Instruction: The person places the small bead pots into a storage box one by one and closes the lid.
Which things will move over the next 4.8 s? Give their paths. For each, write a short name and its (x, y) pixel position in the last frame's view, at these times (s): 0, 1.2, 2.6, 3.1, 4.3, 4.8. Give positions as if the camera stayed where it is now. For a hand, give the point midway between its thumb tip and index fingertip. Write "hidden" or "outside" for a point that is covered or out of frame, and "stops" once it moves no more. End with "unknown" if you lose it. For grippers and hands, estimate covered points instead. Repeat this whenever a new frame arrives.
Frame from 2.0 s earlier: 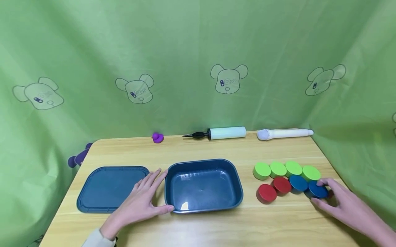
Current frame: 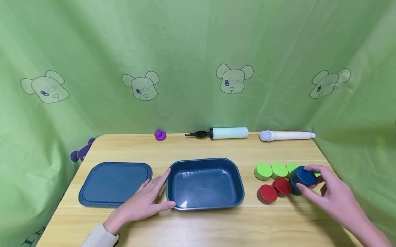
blue round bead pot: (303, 178) (237, 173) (195, 175) (188, 172) (183, 174) (182, 173)
right hand: (309, 177) (243, 173) (204, 177) (198, 175) (196, 175) (195, 173)

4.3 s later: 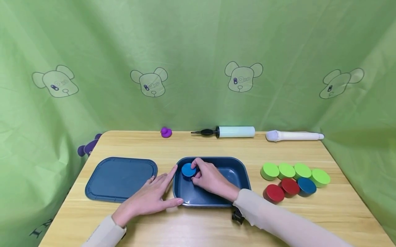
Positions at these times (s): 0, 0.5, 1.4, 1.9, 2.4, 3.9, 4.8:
right hand: (202, 173) (201, 172) (213, 165) (219, 164) (233, 164) (286, 172) (309, 179)

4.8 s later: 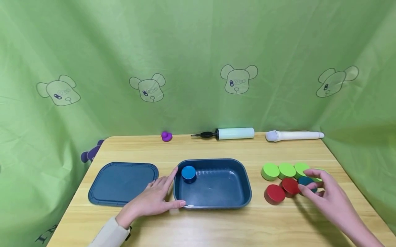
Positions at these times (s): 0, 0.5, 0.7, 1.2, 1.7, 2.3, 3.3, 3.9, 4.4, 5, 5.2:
blue round bead pot: (307, 185) (307, 185) (307, 185) (308, 185) (308, 185) (306, 185) (312, 183) (308, 179) (291, 177) (271, 174) (264, 172)
right hand: (308, 178) (313, 182) (314, 182) (311, 184) (310, 183) (310, 182) (319, 180) (314, 176) (298, 175) (278, 171) (272, 170)

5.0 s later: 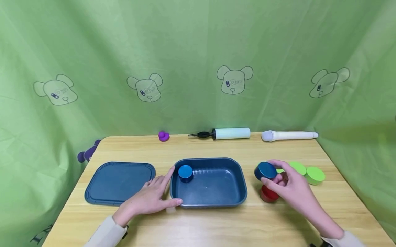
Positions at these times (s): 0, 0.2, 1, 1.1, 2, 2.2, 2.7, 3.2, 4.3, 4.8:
blue round bead pot: (265, 172) (259, 170) (234, 169) (232, 168) (211, 171) (210, 171) (204, 173) (202, 173) stops
right hand: (273, 169) (267, 168) (242, 168) (239, 167) (220, 170) (218, 170) (212, 171) (212, 172) (212, 173) (215, 170)

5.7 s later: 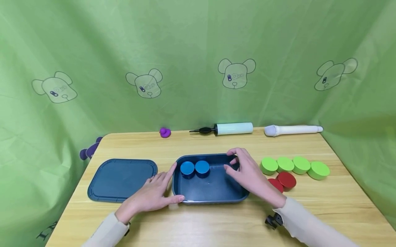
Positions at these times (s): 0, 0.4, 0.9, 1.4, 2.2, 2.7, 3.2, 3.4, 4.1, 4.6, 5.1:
right hand: (235, 159) (243, 158) (256, 159) (271, 161) (287, 169) (292, 176) (291, 181) (291, 181) (291, 180) (294, 179) (298, 177)

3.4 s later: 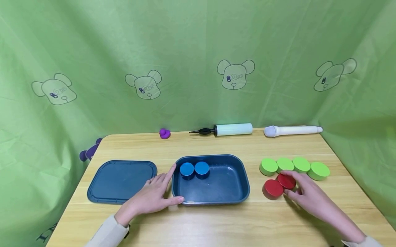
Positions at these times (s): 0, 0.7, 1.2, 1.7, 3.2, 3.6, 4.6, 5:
red round bead pot: (286, 181) (287, 181) (290, 181) (292, 179) (276, 165) (268, 162) (248, 159) (237, 162)
right hand: (290, 181) (290, 181) (294, 180) (298, 178) (283, 164) (275, 161) (257, 158) (247, 162)

